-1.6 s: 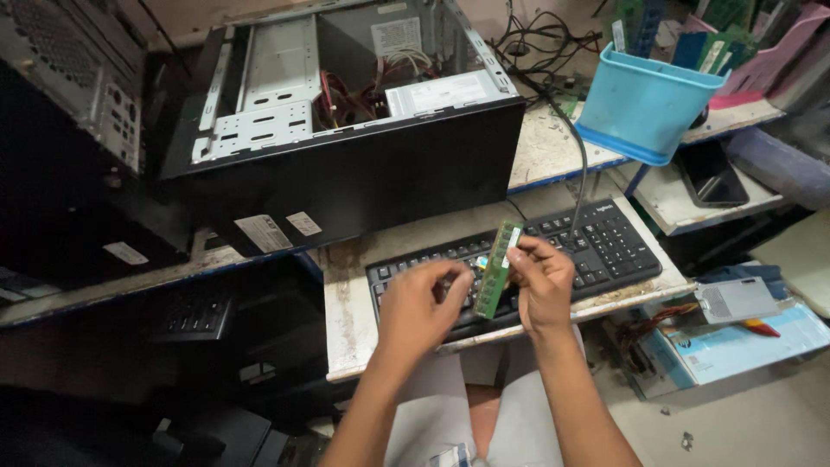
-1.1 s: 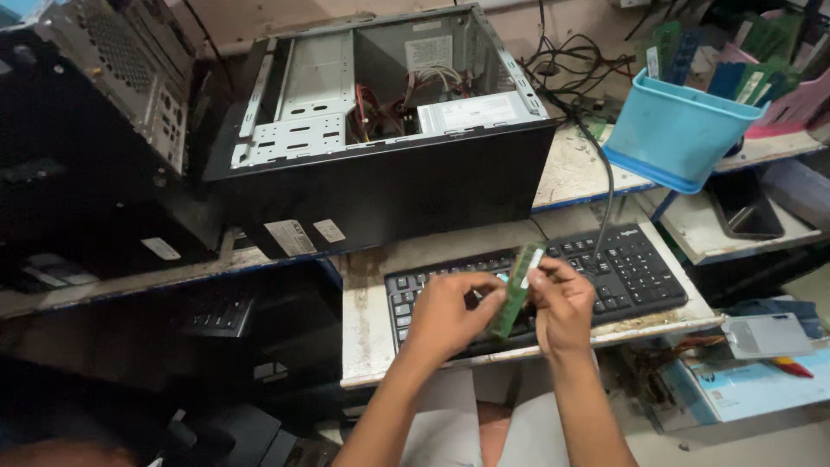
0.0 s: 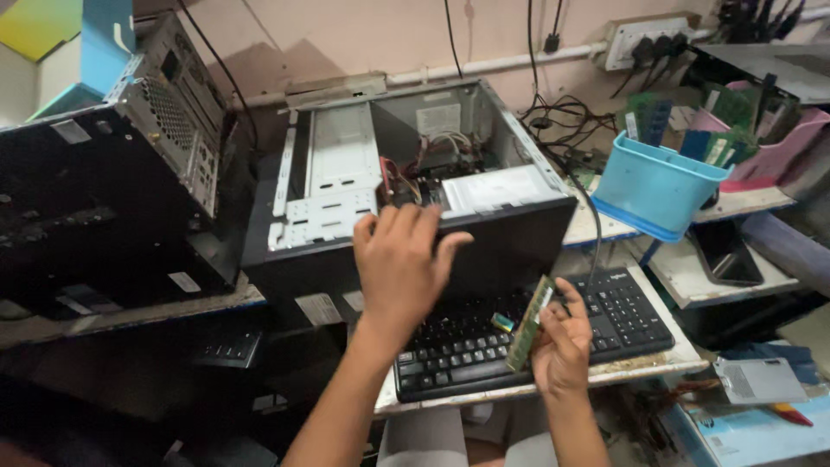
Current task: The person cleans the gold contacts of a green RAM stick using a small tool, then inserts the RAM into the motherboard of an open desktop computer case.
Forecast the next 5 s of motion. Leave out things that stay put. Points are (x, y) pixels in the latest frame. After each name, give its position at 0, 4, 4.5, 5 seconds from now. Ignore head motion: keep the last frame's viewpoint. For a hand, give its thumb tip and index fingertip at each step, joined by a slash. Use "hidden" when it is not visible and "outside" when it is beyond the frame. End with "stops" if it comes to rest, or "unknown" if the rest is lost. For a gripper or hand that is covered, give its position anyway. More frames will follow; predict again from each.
green RAM stick: (529, 323) (426, 200) (431, 204) (427, 193)
right hand: (546, 314)/(560, 283) (416, 175)/(422, 170) (424, 171)/(421, 172) (415, 156)/(418, 157)

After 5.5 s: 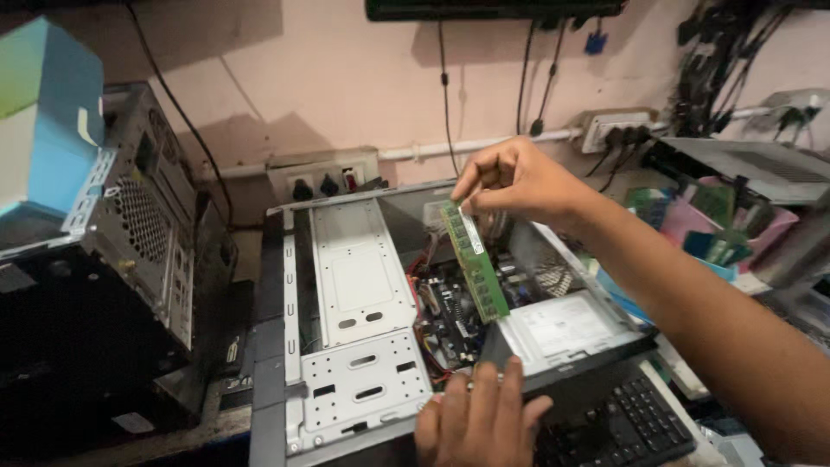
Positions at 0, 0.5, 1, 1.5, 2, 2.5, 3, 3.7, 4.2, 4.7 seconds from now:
green RAM stick: (473, 262) (525, 352) (578, 298) (620, 255) (594, 272) (339, 352) (431, 222) (436, 251) (437, 254) (447, 258)
left hand: (545, 397)/(505, 359) (564, 446)/(518, 397) (533, 435)/(502, 402) (509, 423)/(500, 399) (509, 415)/(499, 395) (502, 408)/(496, 390) (508, 411)/(498, 390) (512, 412)/(500, 388) (511, 405)/(500, 385) (509, 403)/(500, 383)
right hand: (469, 207)/(458, 200) (536, 279)/(523, 259) (615, 333)/(626, 316) (623, 265)/(618, 259) (601, 281)/(591, 242) (431, 315)/(329, 301) (449, 212)/(407, 207) (431, 252)/(424, 252) (427, 251)/(429, 250) (437, 252)/(434, 259)

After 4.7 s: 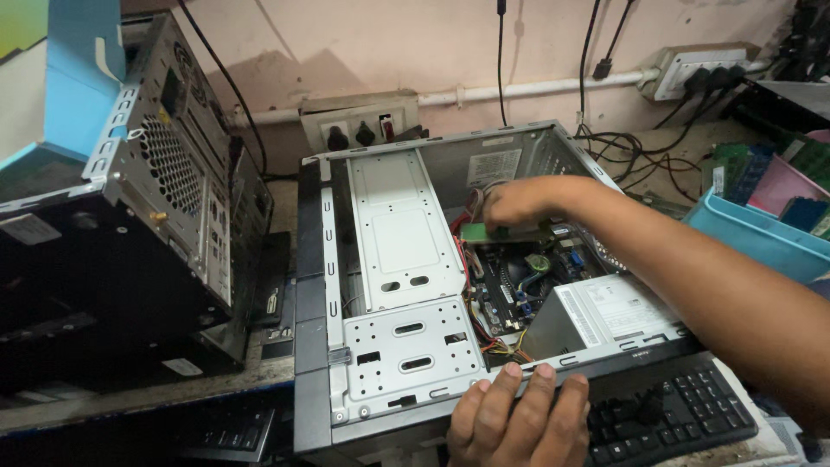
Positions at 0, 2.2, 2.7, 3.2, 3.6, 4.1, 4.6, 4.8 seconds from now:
green RAM stick: (506, 233) (503, 278) stops
right hand: (496, 225)/(490, 233) (499, 246)/(491, 233) (496, 241)/(485, 236) (504, 270)/(491, 235) (523, 311)/(506, 262) (526, 310)/(501, 266) (523, 312)/(507, 273) (525, 310)/(506, 266)

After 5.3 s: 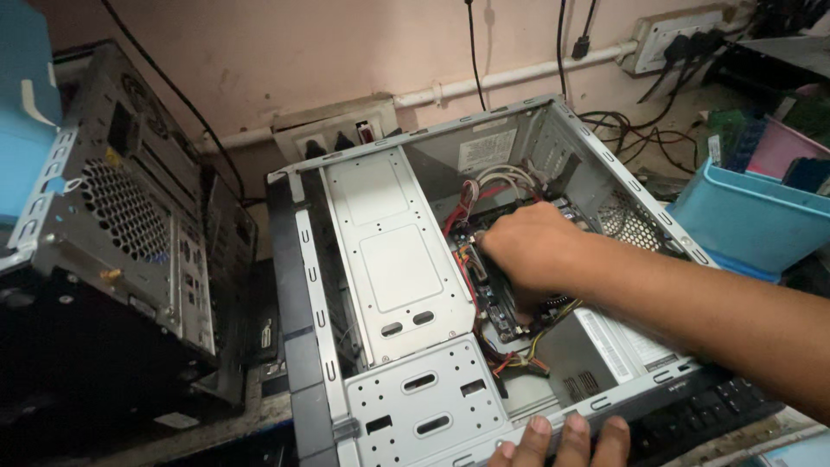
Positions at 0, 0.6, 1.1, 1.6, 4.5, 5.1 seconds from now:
left hand: (620, 428)/(587, 391) (637, 431)/(586, 385) (645, 424)/(587, 382) (637, 427)/(580, 381) (461, 256)/(445, 245) (496, 276)/(474, 248)
right hand: (536, 319)/(506, 259) (534, 320)/(499, 253) (534, 324)/(501, 270) (533, 320)/(503, 278) unknown

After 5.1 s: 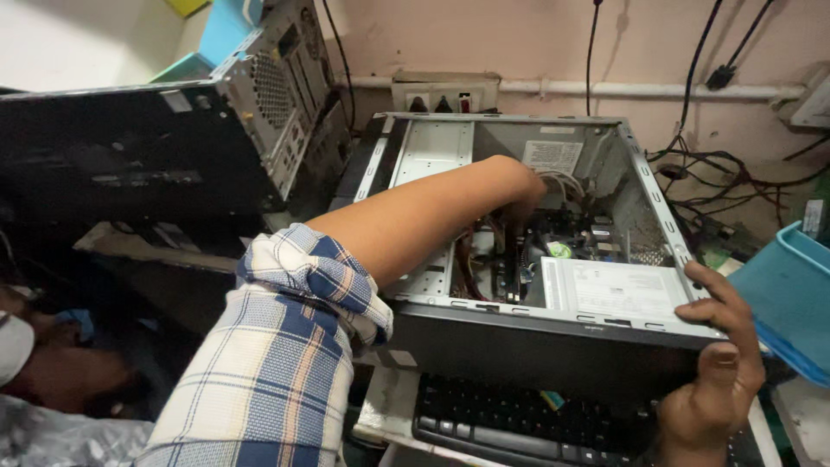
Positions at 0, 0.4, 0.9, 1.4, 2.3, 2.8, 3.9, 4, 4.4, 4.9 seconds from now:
left hand: (518, 245)/(514, 221) (518, 284)/(513, 246) (518, 292)/(509, 245) (515, 287)/(512, 245) (481, 242)/(474, 198) (414, 330)/(393, 288) (427, 331)/(403, 293) stops
right hand: (730, 344)/(682, 315) (732, 354)/(687, 321) (732, 360)/(693, 319) (730, 360)/(697, 331) (729, 341)/(703, 329) (712, 318)/(696, 325) (518, 291)/(508, 273) stops

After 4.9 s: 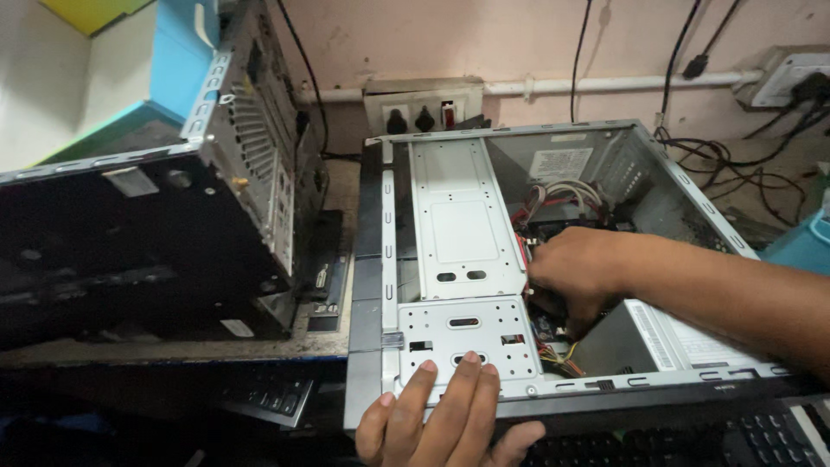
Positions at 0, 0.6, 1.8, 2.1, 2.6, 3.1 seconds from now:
left hand: (535, 425)/(483, 376) (535, 456)/(483, 396) outside/(498, 411) (531, 459)/(485, 404) (528, 450)/(482, 397) (532, 429)/(488, 383)
right hand: (584, 338)/(565, 312) (577, 315)/(575, 292) (582, 319)/(579, 294) (577, 264)/(579, 249) (562, 254)/(549, 228) (596, 239)/(573, 221)

